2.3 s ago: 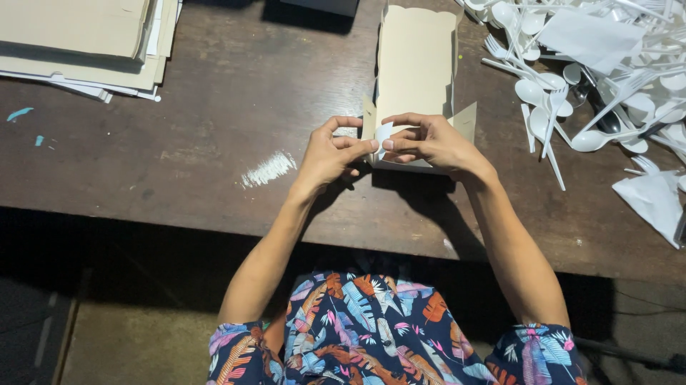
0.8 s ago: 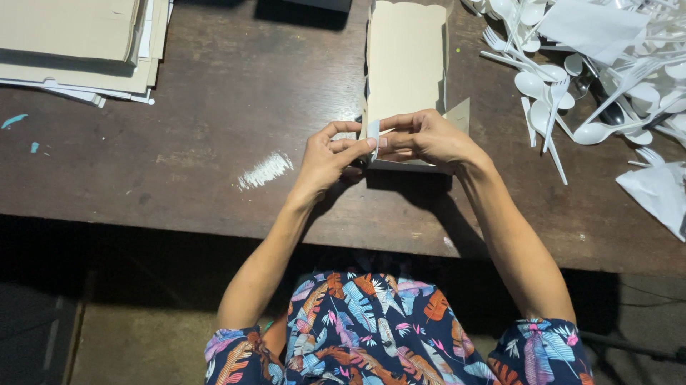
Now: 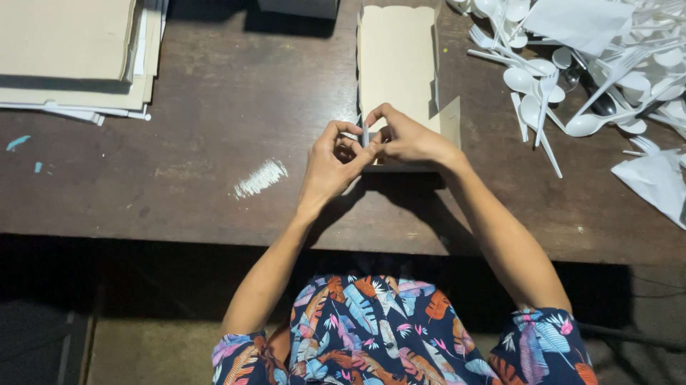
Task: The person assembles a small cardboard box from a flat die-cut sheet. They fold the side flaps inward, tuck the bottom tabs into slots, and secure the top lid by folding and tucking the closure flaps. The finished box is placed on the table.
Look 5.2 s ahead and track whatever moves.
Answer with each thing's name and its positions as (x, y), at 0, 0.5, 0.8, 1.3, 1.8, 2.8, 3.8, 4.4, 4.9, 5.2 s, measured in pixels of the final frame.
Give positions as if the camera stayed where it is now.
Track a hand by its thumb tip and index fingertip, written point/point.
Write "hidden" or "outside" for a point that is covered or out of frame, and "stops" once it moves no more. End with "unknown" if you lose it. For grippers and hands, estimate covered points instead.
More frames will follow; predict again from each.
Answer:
small white cardboard box with hinged lid: (400, 91) (410, 89) (407, 88) (423, 93) (420, 92) (419, 102) (425, 104) (436, 105) (441, 107) (445, 102)
left hand: (376, 150)/(360, 135) (422, 54)/(412, 61) (454, 75)/(436, 70) (462, 92)/(454, 101) (460, 121)/(450, 119) (459, 130)/(453, 127) (462, 133)/(465, 109) (393, 129)/(391, 119) (368, 114)/(367, 112) (378, 99)/(377, 97)
right hand: (372, 153)/(369, 125) (463, 101)/(471, 110) (463, 104)/(467, 115) (471, 112)/(466, 118) (469, 110)/(462, 117) (463, 112)/(467, 122) (473, 119)/(465, 122) (482, 104)/(504, 104) (380, 175)/(374, 135) (375, 178)/(366, 144)

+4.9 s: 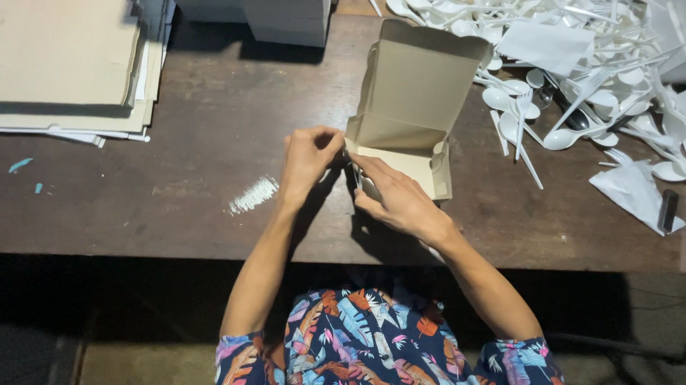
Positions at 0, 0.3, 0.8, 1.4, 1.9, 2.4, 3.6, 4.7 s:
left hand: (345, 135)/(345, 133) (354, 122)/(354, 120) (370, 157)/(367, 140) (359, 149)/(353, 157) (355, 151)/(354, 163) (356, 147)/(346, 163) (362, 148)/(344, 133) (361, 155)/(355, 130)
right hand: (356, 191)/(350, 154) (350, 194)/(343, 163) (376, 130)/(386, 141) (364, 147)/(373, 142) (363, 168)/(382, 171) (367, 166)/(373, 172) (368, 155)/(363, 152) (363, 145)/(370, 160)

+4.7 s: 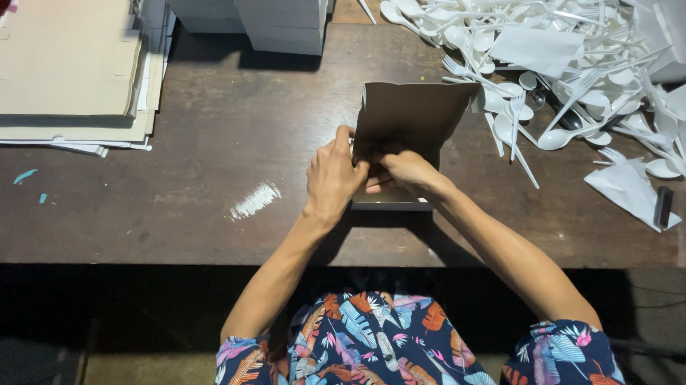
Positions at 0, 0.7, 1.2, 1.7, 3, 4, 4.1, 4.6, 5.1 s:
small white cardboard box with hinged lid: (402, 145) (407, 152) (418, 151) (413, 147) (400, 153) (401, 148) (400, 147) (404, 138) (424, 149)
left hand: (358, 163)/(352, 138) (388, 159)/(337, 121) (506, 120)/(481, 116) (461, 124)/(465, 111) (464, 131)/(462, 130) (461, 133)/(463, 130) (462, 133)/(463, 130) (444, 151)/(451, 133) (373, 123)/(360, 87)
right hand: (360, 153)/(367, 167) (462, 147)/(502, 153) (471, 126)/(483, 118) (477, 119)/(479, 114) (472, 120)/(471, 114) (467, 128)/(474, 121) (462, 131)/(474, 120) (459, 121)/(467, 116) (490, 112)/(491, 107)

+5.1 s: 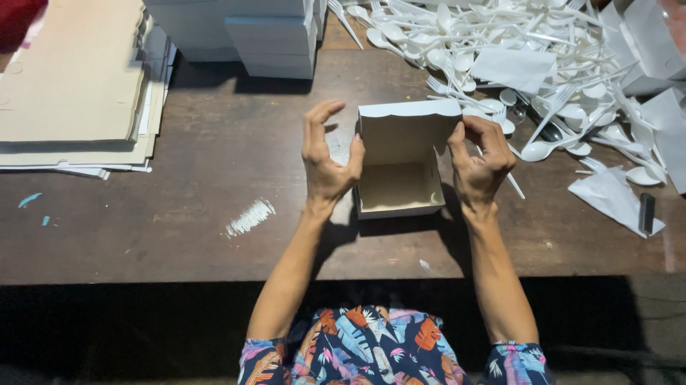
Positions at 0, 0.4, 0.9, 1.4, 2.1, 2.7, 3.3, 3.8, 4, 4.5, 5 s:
small white cardboard box with hinged lid: (403, 158) (409, 161) (404, 158) (403, 152) (405, 151) (407, 149) (406, 152) (401, 159) (408, 168) (405, 178) (399, 174)
left hand: (355, 136)/(341, 103) (365, 135)/(361, 126) (366, 138)/(364, 133) (368, 140)/(364, 135) (365, 141)/(362, 133) (373, 147)/(364, 130) (375, 150)/(373, 143) (363, 142)/(357, 129) (365, 147)/(363, 126) (352, 183)/(374, 165) (352, 216)/(365, 181)
right hand: (462, 123)/(463, 119) (367, 151)/(379, 138) (378, 143)/(378, 132) (381, 139)/(377, 132) (371, 139)/(372, 133) (381, 131)/(381, 128) (386, 134)/(389, 132) (435, 153)/(451, 152) (444, 145)/(463, 128) (443, 181)/(437, 164) (446, 205)/(452, 162)

